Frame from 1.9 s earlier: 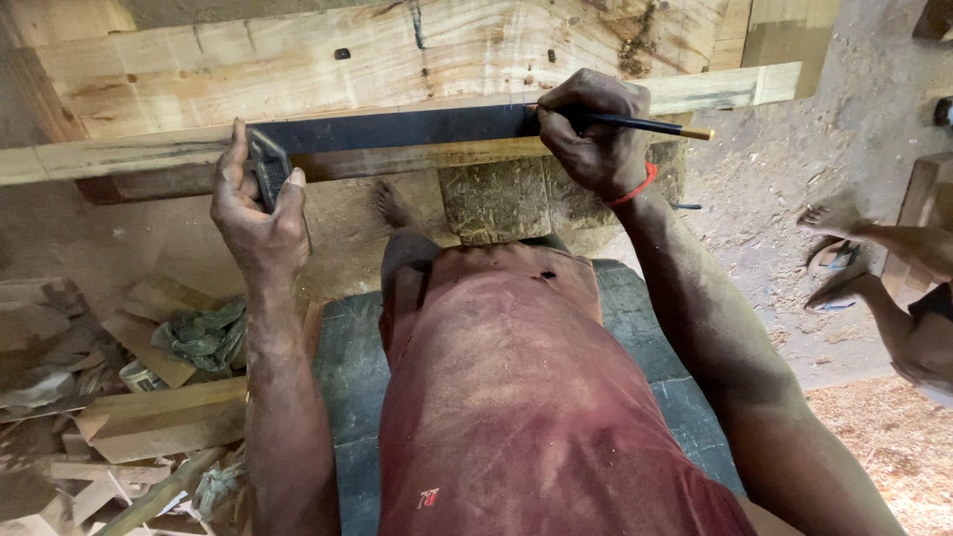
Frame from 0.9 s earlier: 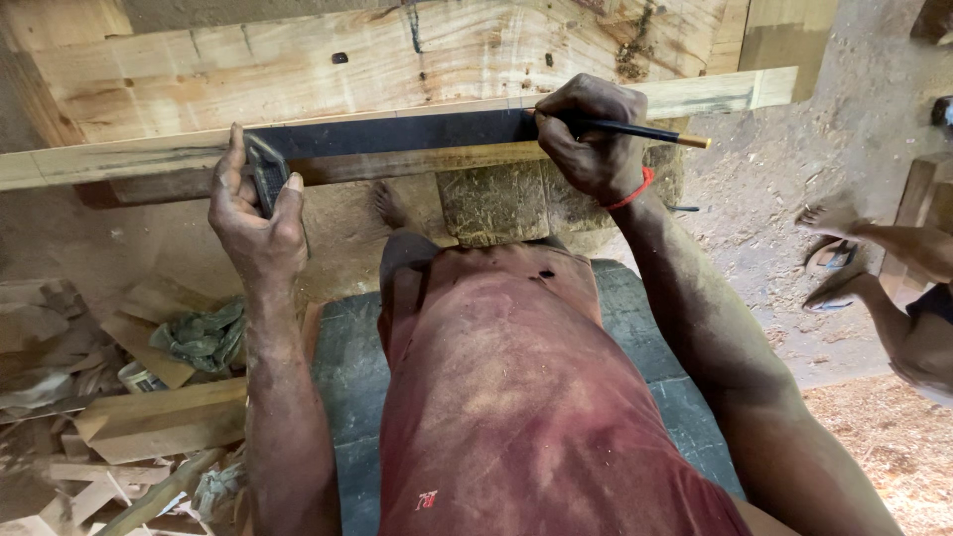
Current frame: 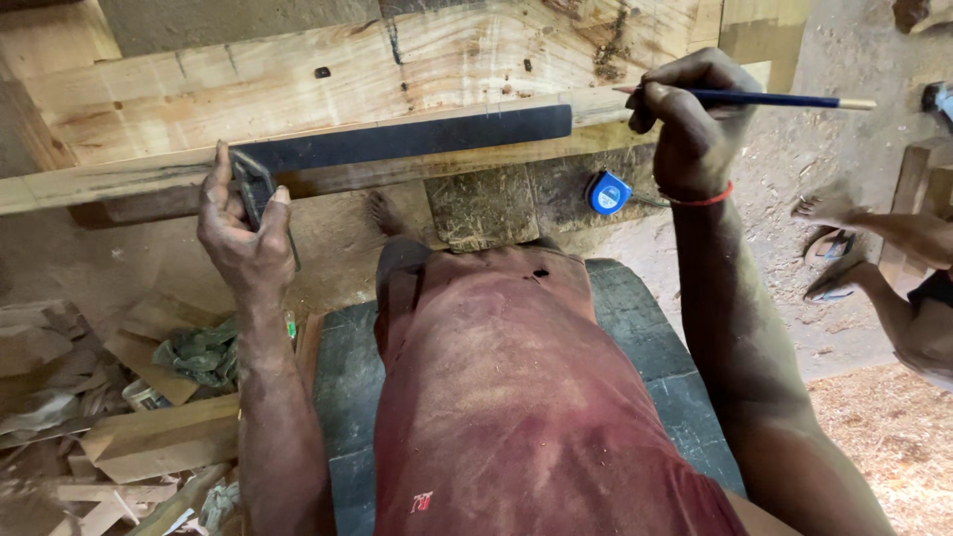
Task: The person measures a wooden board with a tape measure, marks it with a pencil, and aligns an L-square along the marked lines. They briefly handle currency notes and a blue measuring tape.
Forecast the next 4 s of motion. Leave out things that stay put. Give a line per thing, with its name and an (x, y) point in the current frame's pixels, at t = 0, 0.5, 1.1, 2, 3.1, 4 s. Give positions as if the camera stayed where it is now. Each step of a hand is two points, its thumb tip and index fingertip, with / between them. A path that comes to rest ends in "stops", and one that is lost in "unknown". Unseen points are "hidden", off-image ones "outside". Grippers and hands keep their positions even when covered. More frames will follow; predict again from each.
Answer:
dark blue pencil: (744, 98) (683, 123) (689, 113) (664, 126) (665, 126) (671, 115)
right hand: (664, 85)/(655, 84) (592, 110)/(592, 111) (601, 107)/(598, 107) (578, 114)/(575, 107) (578, 113)/(574, 108) (584, 106)/(582, 101)

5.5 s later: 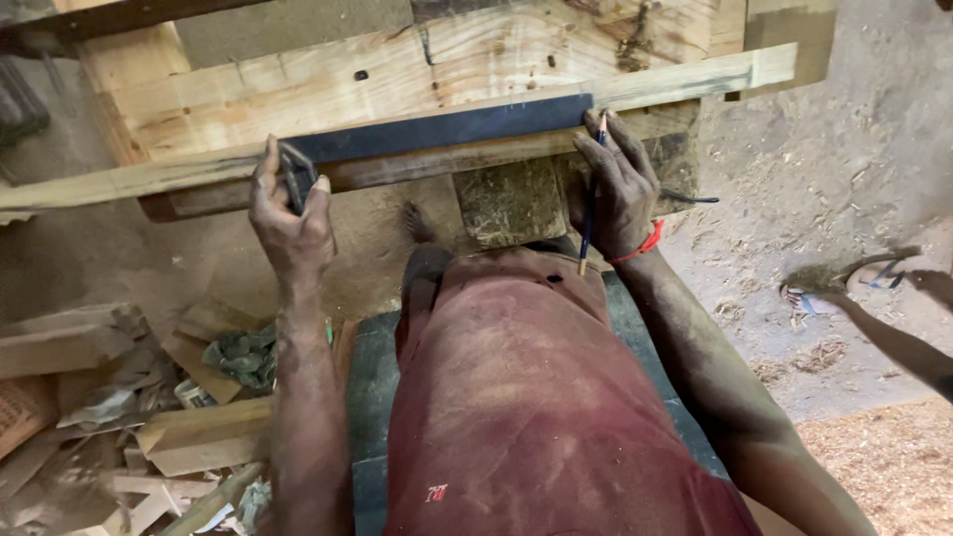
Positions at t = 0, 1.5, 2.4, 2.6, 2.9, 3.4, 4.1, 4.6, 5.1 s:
black metal L-square: (410, 134) (323, 204) (258, 172) stops
dark blue pencil: (593, 194) (505, 255) (440, 183) stops
left hand: (319, 185)/(269, 141) (245, 244)/(207, 200) (165, 220)/(129, 179) (165, 222)/(126, 179) stops
right hand: (578, 169)/(580, 138) (480, 204)/(488, 187) (395, 166)/(427, 132) (392, 162)/(428, 131) (395, 160)/(430, 133) stops

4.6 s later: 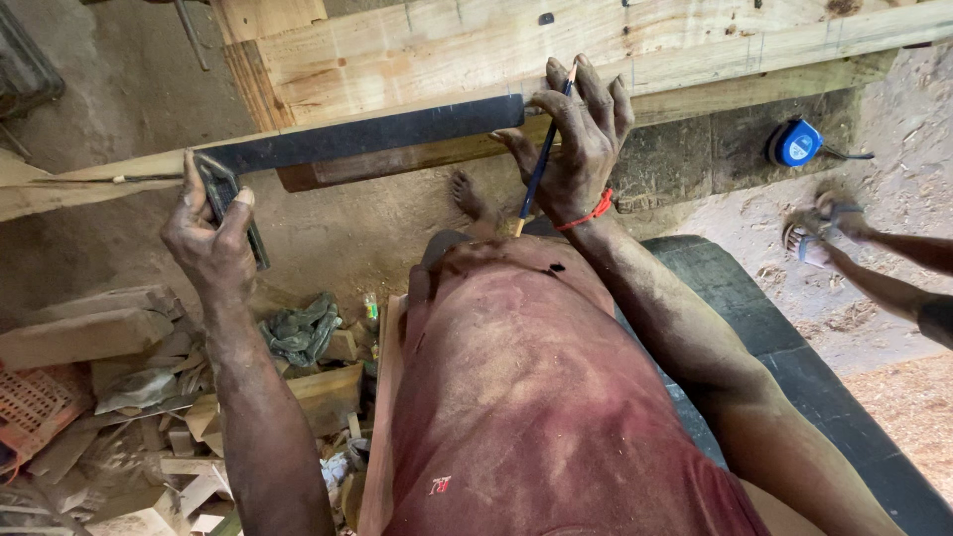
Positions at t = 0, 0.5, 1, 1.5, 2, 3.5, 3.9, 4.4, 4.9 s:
dark blue pencil: (543, 153) (545, 151) (551, 149) (594, 164) (630, 25) (546, 98) (547, 97) (545, 96) (548, 89)
right hand: (495, 130)/(532, 101) (497, 129)/(533, 99) (499, 126)/(532, 103) (536, 117)/(500, 86) outside/(546, 5) (472, 110)/(473, 104) stops

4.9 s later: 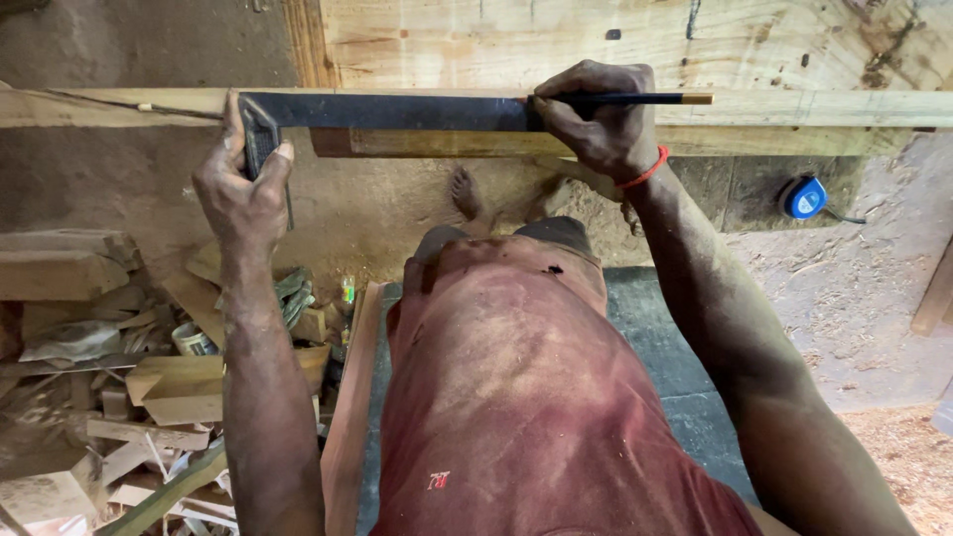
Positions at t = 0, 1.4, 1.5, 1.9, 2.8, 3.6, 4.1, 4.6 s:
black metal L-square: (378, 112) (380, 109) (381, 108) (380, 108) (405, 124) (583, 151) (600, 161) (597, 162)
dark blue pencil: (618, 98) (609, 105) (606, 104) (607, 103) (718, 127) (630, 262) (622, 272) (618, 274)
left hand: (281, 154)/(233, 99) (286, 147)/(238, 90) (285, 152)/(238, 98) (286, 150)/(234, 92) (310, 146)/(259, 86) (545, 52)/(553, 16) (572, 65)/(594, 17) (575, 60)/(584, 23)
right hand: (541, 98)/(543, 92) (539, 99)/(537, 91) (536, 100)/(537, 90) (536, 96)/(535, 87) (655, 69)/(634, 57) (589, 234)/(601, 223) (581, 239)/(589, 229) (578, 239)/(582, 231)

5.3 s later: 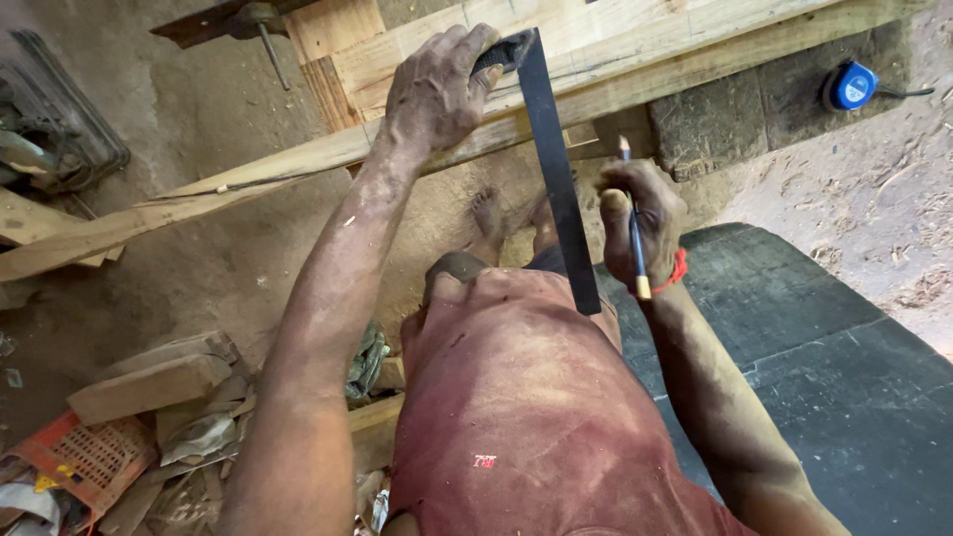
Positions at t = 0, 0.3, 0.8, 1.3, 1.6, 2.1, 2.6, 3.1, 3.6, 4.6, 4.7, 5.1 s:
black metal L-square: (551, 150) (548, 147) (545, 105) (541, 78) (542, 73) (543, 86) (547, 143) (542, 148) (532, 95) (527, 75) (526, 74) (525, 92)
dark blue pencil: (633, 217) (578, 174) (552, 167) (540, 140) (545, 142) (546, 151) (584, 203) (606, 199) (539, 163) (533, 144) (527, 145) (528, 157)
left hand: (495, 71)/(490, 36) (492, 73)/(487, 32) (497, 69)/(489, 32) (498, 65)/(490, 31) (496, 66)/(488, 27) (499, 68)/(493, 28) (499, 69)/(488, 32) (491, 56)/(472, 35) (497, 57)/(473, 44) stops
right hand: (601, 186)/(600, 172) (547, 135)/(546, 116) (527, 131)/(529, 114) (522, 114)/(524, 96) (523, 114)/(523, 98) (527, 121)/(530, 112) (553, 167)/(558, 146) (572, 157)/(578, 138) (518, 128)/(520, 113) (509, 108)/(510, 101) (505, 105)/(508, 98) (511, 126)/(516, 128)

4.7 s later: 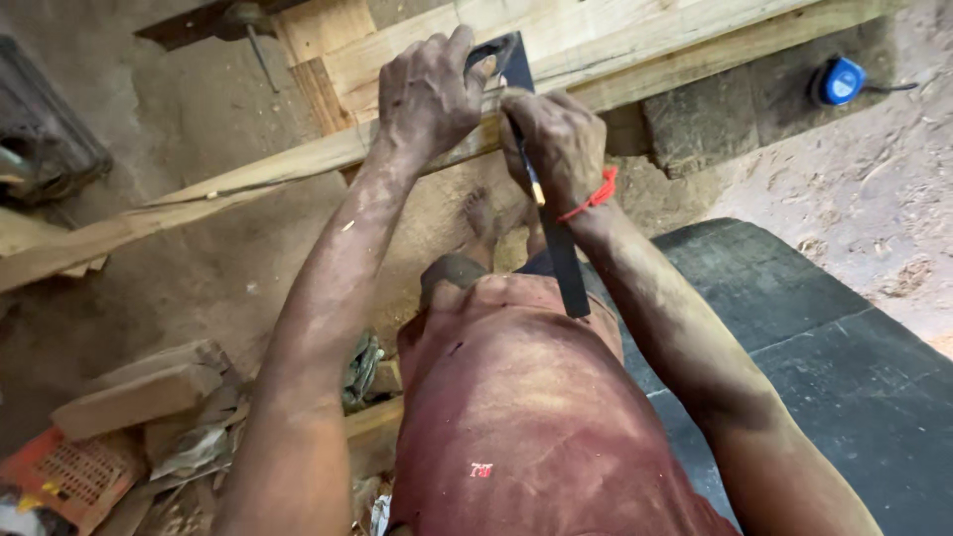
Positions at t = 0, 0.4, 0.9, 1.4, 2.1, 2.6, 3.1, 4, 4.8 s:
black metal L-square: (523, 83) (521, 101) (533, 160) (583, 166) (798, 233) (757, 206) (703, 161) (852, 173) (852, 173)
dark blue pencil: (524, 153) (525, 164) (608, 233) (637, 248) hidden hidden (604, 173) hidden outside
blue tape measure: (840, 82) (840, 82) (840, 82) (840, 82) (840, 82) (840, 82) (840, 82) (863, 100) (946, 139)
left hand: (488, 63)/(466, 50) (478, 66)/(463, 47) (493, 76)/(463, 50) (525, 141)/(504, 77) (446, 260)/(449, 237) (497, 289)/(502, 273) (533, 328)/(541, 319) (702, 304)/(696, 269) (821, 208)/(816, 189)
right hand: (502, 113)/(504, 106) (507, 133)/(513, 136) (574, 208)/(577, 194) (595, 215)/(595, 220) (721, 243)/(723, 247) (682, 221)/(691, 232) (601, 171)/(593, 179) (821, 115)/(869, 89) (937, 157)/(913, 132)

